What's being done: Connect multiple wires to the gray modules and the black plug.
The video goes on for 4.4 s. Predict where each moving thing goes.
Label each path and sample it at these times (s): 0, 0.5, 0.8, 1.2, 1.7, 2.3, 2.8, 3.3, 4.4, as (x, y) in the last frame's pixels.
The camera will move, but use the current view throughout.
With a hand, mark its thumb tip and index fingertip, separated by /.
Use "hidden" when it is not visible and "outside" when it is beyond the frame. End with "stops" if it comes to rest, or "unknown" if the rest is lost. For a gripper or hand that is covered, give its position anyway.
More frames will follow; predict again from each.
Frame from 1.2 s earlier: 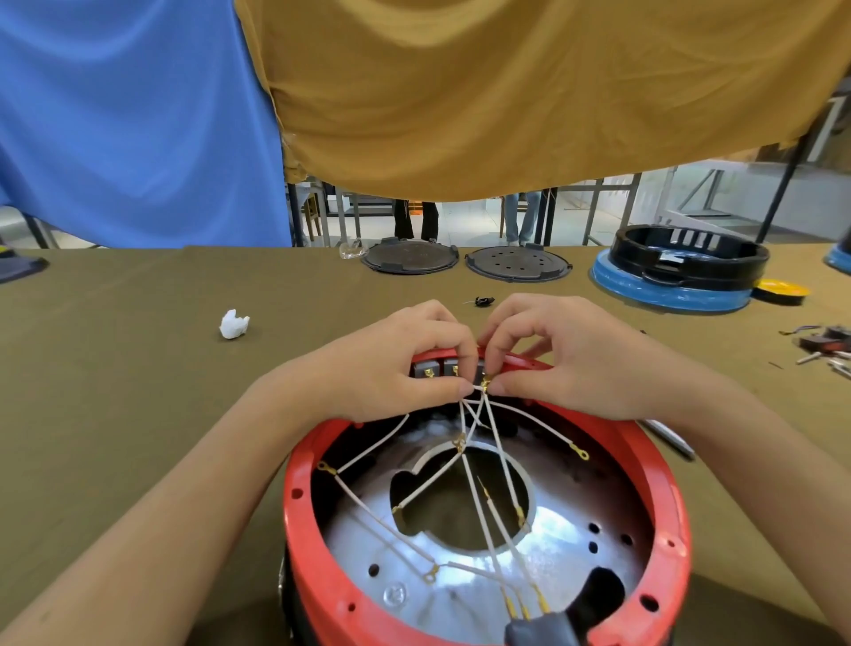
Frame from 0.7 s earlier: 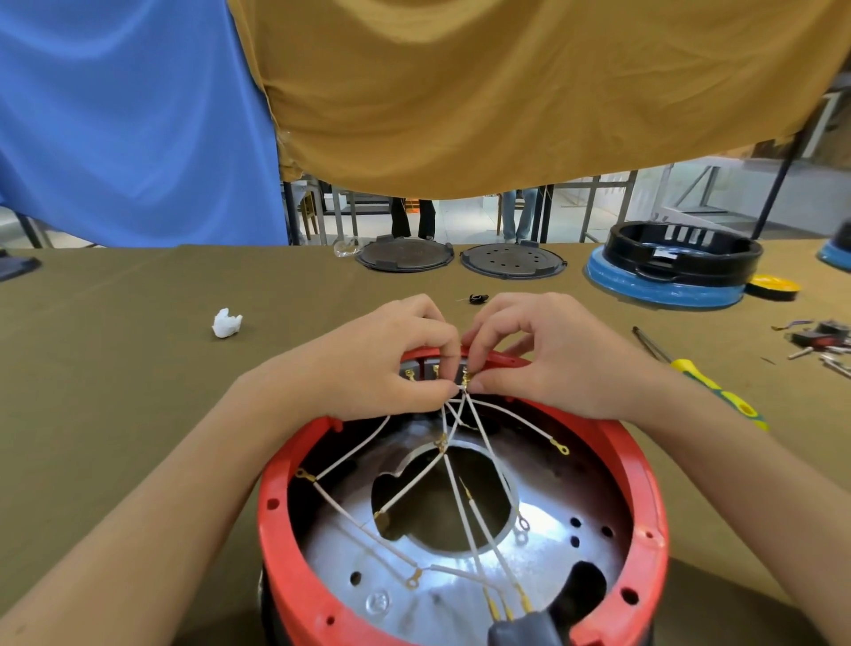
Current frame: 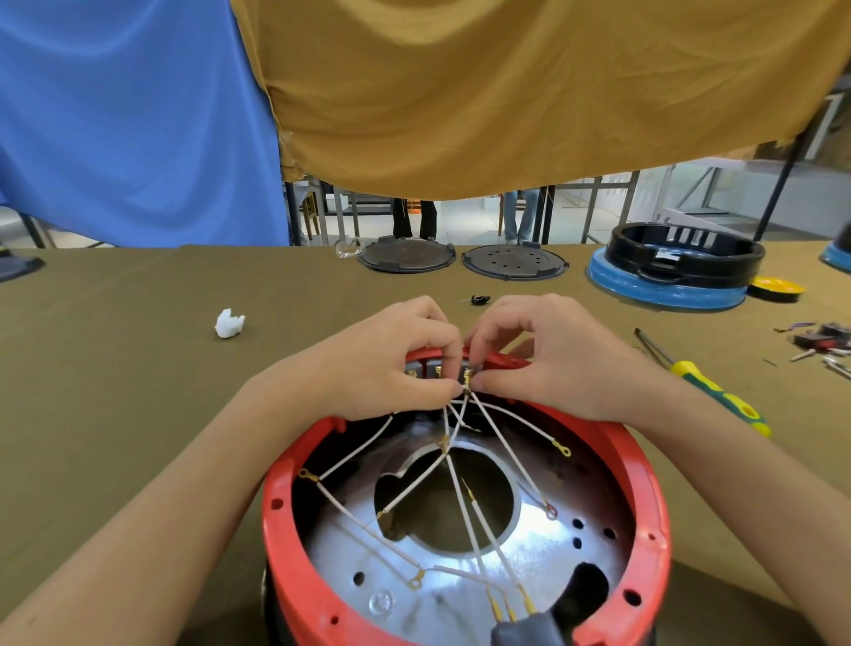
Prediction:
red and black round cooker housing: (465, 517) (469, 515) (473, 512) (471, 508) (466, 507) (464, 501) (464, 499) (466, 494) (456, 482)
white wire harness with brass terminals: (463, 410) (460, 411) (459, 408) (461, 406) (463, 404) (459, 399) (460, 398) (458, 394) (454, 374)
left hand: (467, 389)/(459, 391) (467, 383)/(457, 364) (465, 376)/(453, 360) (460, 376)/(460, 359) (456, 376)/(464, 353) (444, 376)/(459, 347) (449, 376)/(454, 342) (441, 371)/(452, 333) (408, 358)/(429, 321)
right hand: (467, 382)/(470, 369) (457, 386)/(451, 338) (458, 379)/(448, 342) (456, 374)/(446, 343) (448, 372)/(442, 351) (447, 371)/(441, 351) (446, 369)/(450, 356) (450, 362)/(447, 340) (502, 398)/(467, 376)

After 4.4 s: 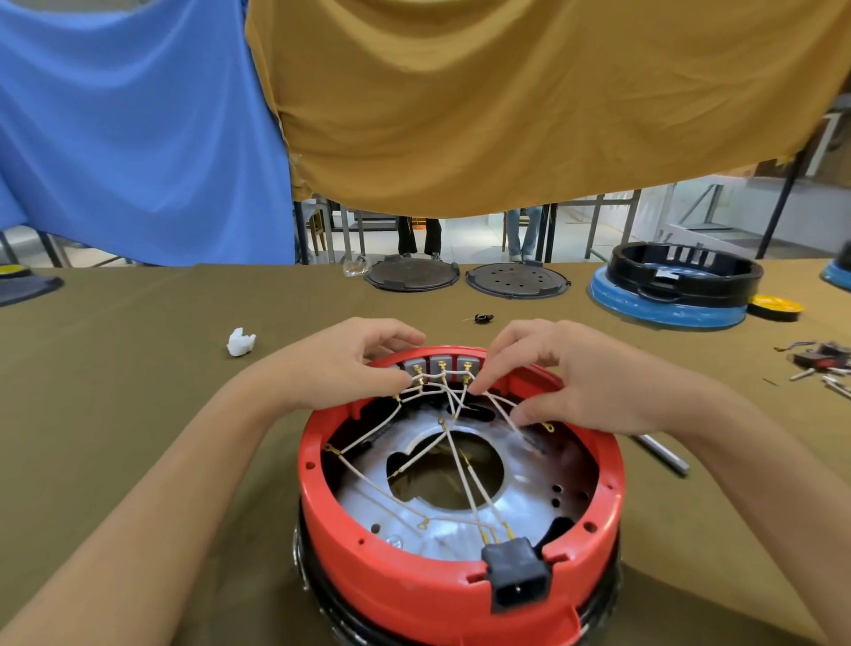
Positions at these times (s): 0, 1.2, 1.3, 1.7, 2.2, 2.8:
red and black round cooker housing: (460, 499) (480, 498) (466, 488) (453, 421) (472, 408) (469, 380)
white wire harness with brass terminals: (457, 397) (419, 340) stops
left hand: (414, 378)/(434, 342) (411, 361)/(441, 352) (399, 356)/(430, 340) (355, 336)/(359, 326) (378, 343)/(369, 351) (365, 317)/(377, 364)
right hand: (504, 418)/(470, 396) (508, 333)/(498, 328) (513, 327)/(506, 325) (522, 322)/(535, 334) (570, 297)/(553, 308) (555, 310)/(552, 294)

